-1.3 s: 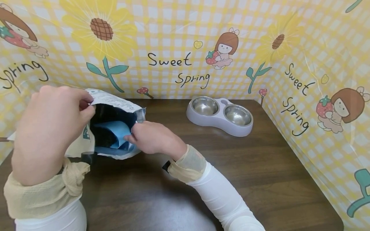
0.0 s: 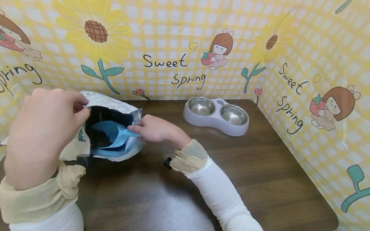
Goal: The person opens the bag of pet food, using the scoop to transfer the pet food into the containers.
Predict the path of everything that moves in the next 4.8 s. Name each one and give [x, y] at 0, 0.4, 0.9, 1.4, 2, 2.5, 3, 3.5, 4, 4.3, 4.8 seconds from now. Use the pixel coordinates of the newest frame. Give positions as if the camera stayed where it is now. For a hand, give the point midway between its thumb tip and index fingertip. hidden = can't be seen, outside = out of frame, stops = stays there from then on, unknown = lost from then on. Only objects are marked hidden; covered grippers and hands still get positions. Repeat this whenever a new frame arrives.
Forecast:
blue plastic scoop: [113, 133] [113, 133] [113, 131] [117, 129] [123, 129] [134, 128] [160, 118] [175, 109] [190, 96] [204, 94] [215, 94]
right hand: [132, 134] [134, 133] [139, 129] [148, 125] [154, 124] [166, 123] [187, 116] [201, 111] [211, 105] [222, 104] [228, 105]

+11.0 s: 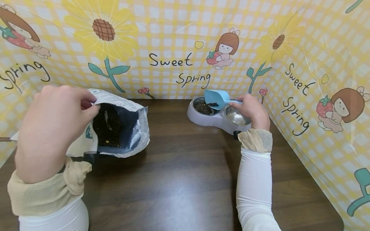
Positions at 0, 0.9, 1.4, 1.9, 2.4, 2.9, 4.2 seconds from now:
blue plastic scoop: [219, 99] [221, 99] [222, 93] [211, 88] [185, 107] [157, 125] [121, 124]
right hand: [225, 105] [227, 107] [230, 105] [223, 99] [212, 113] [184, 125] [136, 136]

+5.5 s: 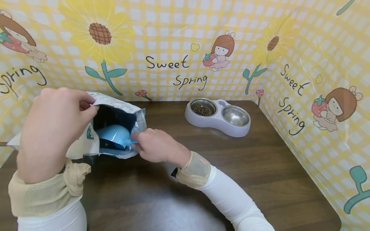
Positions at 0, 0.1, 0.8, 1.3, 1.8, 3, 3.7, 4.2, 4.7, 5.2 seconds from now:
blue plastic scoop: [117, 137] [117, 137] [118, 137] [117, 137] [116, 137] [119, 127] [125, 127] [137, 125] [159, 118] [173, 111]
right hand: [128, 146] [128, 146] [132, 144] [130, 143] [134, 140] [145, 127] [152, 125] [165, 122] [185, 116] [198, 111]

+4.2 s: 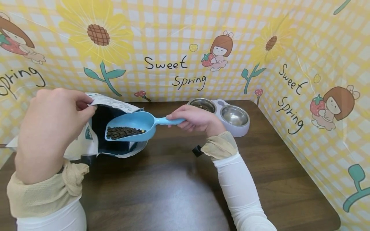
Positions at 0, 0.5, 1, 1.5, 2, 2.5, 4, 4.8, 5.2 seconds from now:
blue plastic scoop: [136, 126] [158, 119] [172, 111] [188, 103] [202, 94] [209, 92] [216, 100] stops
right hand: [164, 122] [184, 116] [197, 111] [211, 107] [221, 103] [224, 102] [224, 106] stops

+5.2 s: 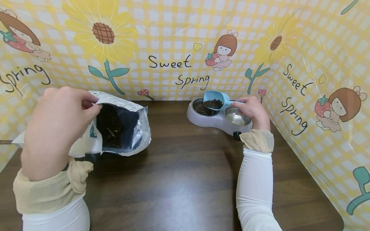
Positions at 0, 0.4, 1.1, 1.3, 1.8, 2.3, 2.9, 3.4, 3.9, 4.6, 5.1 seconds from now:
blue plastic scoop: [218, 100] [218, 102] [220, 101] [219, 101] [220, 100] [221, 98] [222, 96] [221, 95] [211, 94] [183, 100] [173, 116]
right hand: [226, 106] [226, 106] [228, 104] [227, 104] [227, 103] [229, 101] [229, 102] [230, 102] [222, 99] [208, 103] [202, 114]

